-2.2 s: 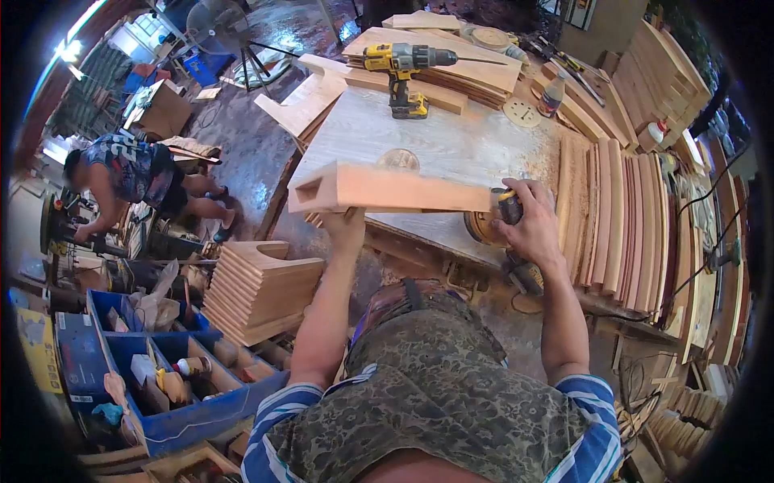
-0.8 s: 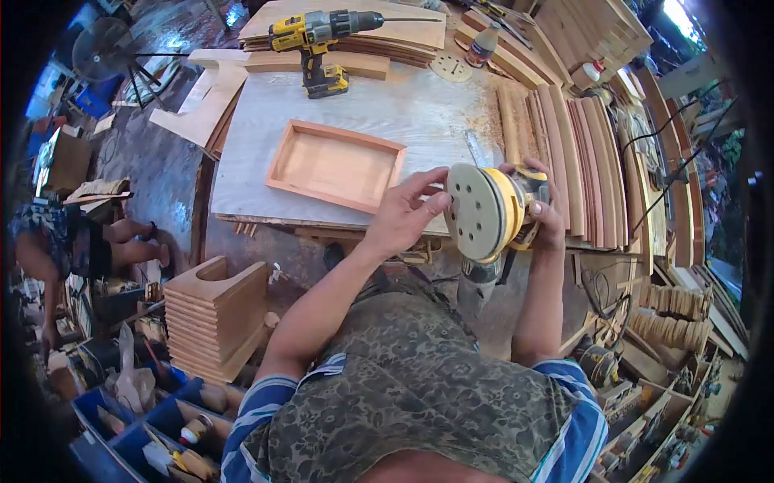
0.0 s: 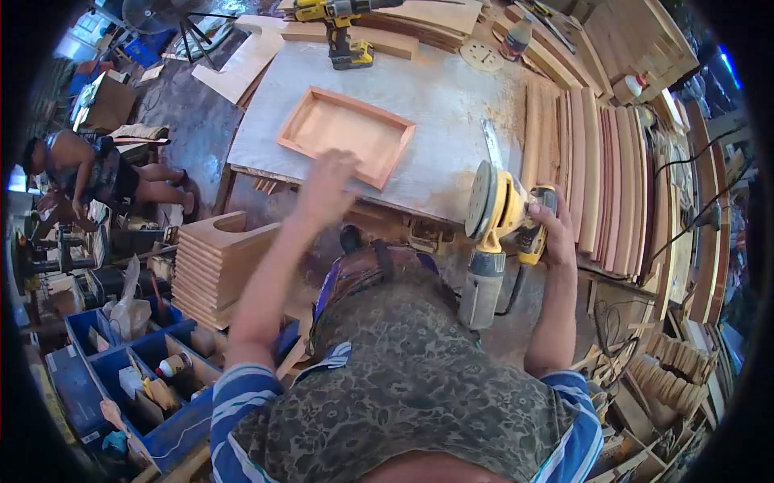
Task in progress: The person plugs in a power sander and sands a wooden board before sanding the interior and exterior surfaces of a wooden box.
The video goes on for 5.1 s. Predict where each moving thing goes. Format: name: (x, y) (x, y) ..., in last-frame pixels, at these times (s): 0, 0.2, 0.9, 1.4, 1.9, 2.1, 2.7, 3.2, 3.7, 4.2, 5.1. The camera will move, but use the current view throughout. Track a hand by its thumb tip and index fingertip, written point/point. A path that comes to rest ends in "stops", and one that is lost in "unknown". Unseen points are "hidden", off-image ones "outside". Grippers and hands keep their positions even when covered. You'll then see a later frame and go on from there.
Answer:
shallow rectangular wooden box: (347, 135) (354, 137) (382, 148) (383, 146) (387, 147) (388, 146) (387, 144) (388, 140) stops
yellow and black orbital sander: (508, 215) (494, 225) (420, 168) (350, 178) (450, 157) (440, 158) (377, 166) (315, 179) (311, 183) (317, 177) (291, 179)
left hand: (356, 184)/(360, 165) (348, 175)/(351, 163) (350, 123)/(351, 108) (348, 118)/(350, 111) (348, 117)/(352, 108) (349, 114)/(352, 107) (350, 114)/(350, 109) (352, 116)/(352, 110) (349, 115)/(351, 110) stops
right hand: (535, 207)/(538, 182) (509, 226)/(529, 191) (421, 169)/(441, 135) (352, 177)/(367, 143) (444, 142)/(474, 115) (436, 142)/(468, 113) (374, 160)/(395, 125) (311, 172)/(324, 141) (305, 175)/(319, 144) (316, 166)/(328, 134) (290, 179)/(302, 144)

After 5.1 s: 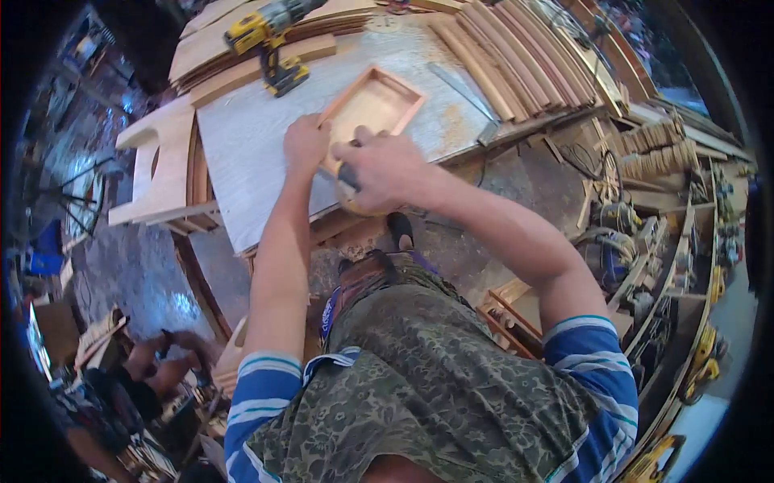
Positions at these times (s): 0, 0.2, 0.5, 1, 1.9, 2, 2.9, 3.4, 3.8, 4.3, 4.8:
shallow rectangular wooden box: (369, 121) (367, 117) (363, 124) (369, 124) (371, 127) (373, 124) (372, 131) (374, 131) (375, 134) (375, 137) (379, 120)
yellow and black orbital sander: (363, 187) (374, 168) (425, 107) (411, 68) (388, 64) (396, 59) (376, 68) (374, 66) (366, 80) (364, 78) (408, 47)
left hand: (330, 123)/(323, 120) (328, 124)/(319, 120) (329, 123)/(321, 120) (330, 124)/(324, 119) (336, 123)/(330, 120) (339, 123)/(331, 120) (340, 126)/(332, 126) (341, 127)/(332, 123) (342, 130)/(334, 127) (342, 134)/(334, 129) (342, 138)/(333, 136)
right hand: (365, 187)/(348, 151) (367, 165)/(353, 129) (414, 97)/(411, 66) (400, 55)/(397, 28) (372, 59)/(369, 29) (375, 52)/(374, 26) (360, 58)/(356, 29) (361, 61)/(352, 33) (354, 73)/(341, 44) (347, 73)/(337, 48) (395, 35)/(389, 16)

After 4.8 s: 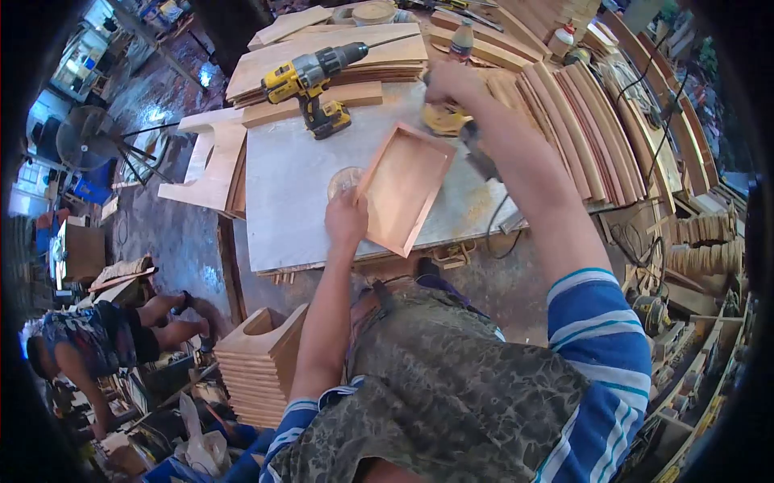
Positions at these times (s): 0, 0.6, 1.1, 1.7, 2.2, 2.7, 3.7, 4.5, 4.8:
yellow and black orbital sander: (447, 114) (510, 141) (545, 151) (493, 179) (474, 178) (481, 191) (478, 173) (468, 202) (475, 180)
left hand: (363, 199)/(357, 193) (390, 130)/(384, 122) (354, 157)/(356, 157) (355, 182)/(348, 159) (356, 181)/(351, 157) (357, 178)/(351, 151) stops
right hand: (433, 99)/(434, 75) (517, 141)/(515, 106) (556, 158)/(554, 120) (497, 179)/(496, 145) (470, 170)/(467, 134) (478, 184)/(480, 147) (474, 166)/(475, 130) (471, 204)/(465, 170) (474, 180)/(468, 144)

